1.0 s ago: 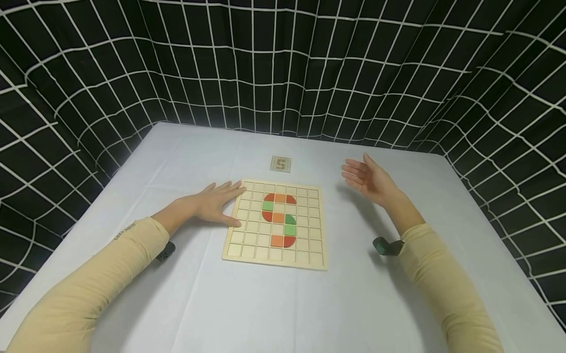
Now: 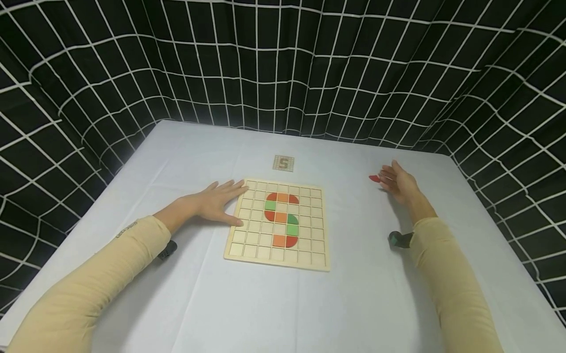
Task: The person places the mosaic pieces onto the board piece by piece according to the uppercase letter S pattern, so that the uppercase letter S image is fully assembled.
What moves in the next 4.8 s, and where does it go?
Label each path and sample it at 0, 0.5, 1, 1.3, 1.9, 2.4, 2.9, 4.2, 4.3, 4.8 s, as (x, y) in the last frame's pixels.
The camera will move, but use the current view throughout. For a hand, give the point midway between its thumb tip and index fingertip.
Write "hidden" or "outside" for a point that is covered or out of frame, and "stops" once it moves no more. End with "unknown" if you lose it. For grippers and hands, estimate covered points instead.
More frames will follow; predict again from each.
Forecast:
red quarter-circle mosaic piece: (375, 178) (373, 180) (371, 179) (369, 179) (367, 178) (363, 178) (350, 182) (293, 211) (289, 214) (272, 225)
right hand: (394, 163) (386, 171) (380, 176) (377, 177) (372, 179) (367, 178) (352, 183) (295, 211) (290, 215) (274, 226)

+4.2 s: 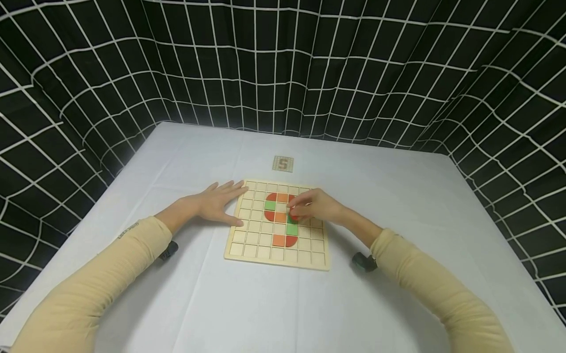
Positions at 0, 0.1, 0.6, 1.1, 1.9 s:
red quarter-circle mosaic piece: (293, 211) (288, 214) (272, 225) (263, 234) (265, 237)
right hand: (294, 211) (290, 215) (274, 226) (264, 235) (268, 238)

